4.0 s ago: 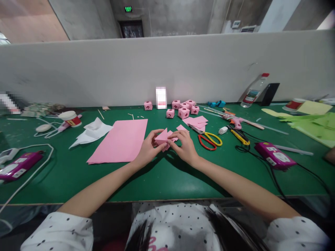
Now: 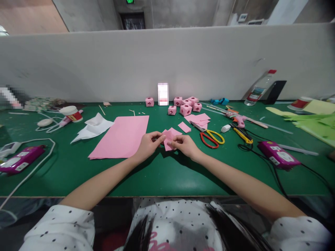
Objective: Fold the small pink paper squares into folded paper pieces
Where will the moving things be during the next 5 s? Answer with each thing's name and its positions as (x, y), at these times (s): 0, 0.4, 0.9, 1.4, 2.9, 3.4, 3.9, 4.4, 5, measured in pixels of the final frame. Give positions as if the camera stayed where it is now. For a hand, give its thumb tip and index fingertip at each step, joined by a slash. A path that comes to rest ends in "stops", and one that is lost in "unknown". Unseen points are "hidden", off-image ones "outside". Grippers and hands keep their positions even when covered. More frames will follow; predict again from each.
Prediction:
left hand: (167, 137)/(165, 140) (166, 136)/(165, 139) (167, 140)/(165, 142) (168, 140)/(167, 143) (166, 141)/(165, 144) (168, 142)/(168, 144) (167, 141)/(167, 144) (167, 141)/(167, 143) (160, 139)/(160, 141)
right hand: (167, 143)/(172, 146) (165, 147)/(171, 146) (172, 136)/(171, 137) (170, 141)/(169, 142) (176, 137)/(176, 138) (171, 142)/(170, 143) (174, 143)/(173, 144) (173, 141)/(172, 141) (175, 137)/(175, 140)

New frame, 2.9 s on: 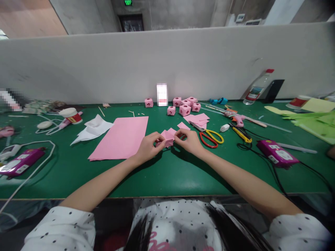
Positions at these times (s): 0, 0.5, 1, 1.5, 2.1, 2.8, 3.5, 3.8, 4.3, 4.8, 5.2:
small pink paper square: (169, 142) (169, 143) (169, 144) (170, 143) (169, 141) (173, 138) (183, 128) stops
left hand: (165, 141)/(164, 144) (168, 142)/(167, 145) (166, 142)/(167, 144) (166, 141)/(167, 143) (160, 139)/(160, 142) (159, 138)/(160, 142) (165, 142)/(168, 141) (166, 144)/(168, 142) (160, 134)/(160, 131) (165, 138)/(163, 129) (167, 142)/(165, 130)
right hand: (175, 137)/(175, 139) (170, 142)/(169, 143) (173, 143)/(173, 144) (172, 142)/(171, 142) (174, 137)/(174, 140) (178, 134)/(177, 137) (188, 127)/(187, 125) (188, 128)/(186, 128) (178, 132)/(176, 132) (168, 141)/(170, 131) (168, 140)/(169, 136)

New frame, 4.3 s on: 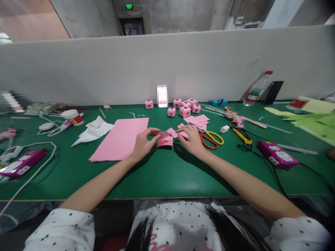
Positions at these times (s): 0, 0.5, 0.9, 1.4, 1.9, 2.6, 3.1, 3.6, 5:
small pink paper square: (165, 139) (166, 133) (166, 138) (169, 139) (171, 139) (170, 143) (169, 143) (169, 146) (169, 146)
left hand: (161, 135)/(160, 132) (166, 139)/(163, 130) (168, 143)/(166, 131) (168, 144)/(168, 132) (167, 140)/(168, 138) (167, 138)/(166, 141) (167, 138)/(166, 140) (168, 140)/(168, 143) (167, 139)/(165, 143)
right hand: (178, 134)/(176, 133) (168, 142)/(170, 133) (169, 141)/(169, 137) (171, 140)/(169, 138) (172, 138)/(170, 138) (168, 142)/(168, 141) (167, 144)/(169, 143) (169, 139)/(171, 141) (168, 142)/(170, 144)

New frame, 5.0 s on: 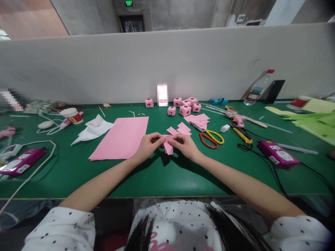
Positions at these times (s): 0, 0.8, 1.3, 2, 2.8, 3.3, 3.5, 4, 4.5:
left hand: (167, 139)/(165, 142) (166, 137)/(163, 141) (167, 138)/(164, 141) (168, 145)/(167, 148) stops
right hand: (168, 141)/(170, 143) (167, 143)/(171, 148) (165, 149)/(169, 151) (166, 150)/(168, 153) (170, 146)/(170, 149) (169, 144)/(171, 147) stops

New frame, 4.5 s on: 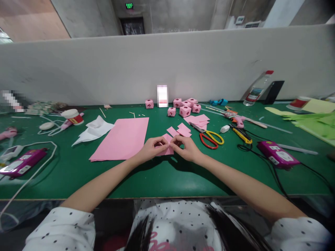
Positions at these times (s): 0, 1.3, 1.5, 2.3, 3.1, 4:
left hand: (169, 146)/(168, 148) (169, 144)/(168, 147) (169, 144)/(169, 147) (168, 143)/(166, 147) (165, 139)/(166, 139) (164, 145)/(163, 147)
right hand: (171, 145)/(172, 147) (172, 145)/(172, 145) (174, 144)/(173, 145) (170, 145)/(170, 146) (175, 139)/(176, 141) (173, 145)/(172, 146)

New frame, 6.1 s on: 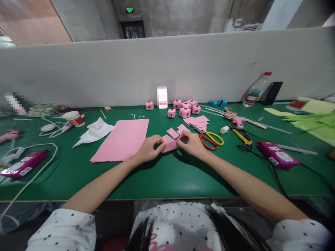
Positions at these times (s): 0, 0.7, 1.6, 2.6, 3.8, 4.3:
small pink paper square: (170, 145) (175, 138) (183, 131) stops
small pink paper square: hidden (167, 145) (167, 139) (166, 141) (169, 140) (171, 137)
left hand: (165, 144)/(163, 148) (163, 142)/(162, 146) (164, 144)/(167, 142) (161, 136)/(161, 136) (167, 142)/(168, 139) (163, 137)/(165, 134)
right hand: (178, 141)/(179, 142) (182, 132)/(182, 135) (190, 129)/(189, 128) (172, 142)/(173, 145) (170, 139)/(170, 139) (173, 136)/(173, 139)

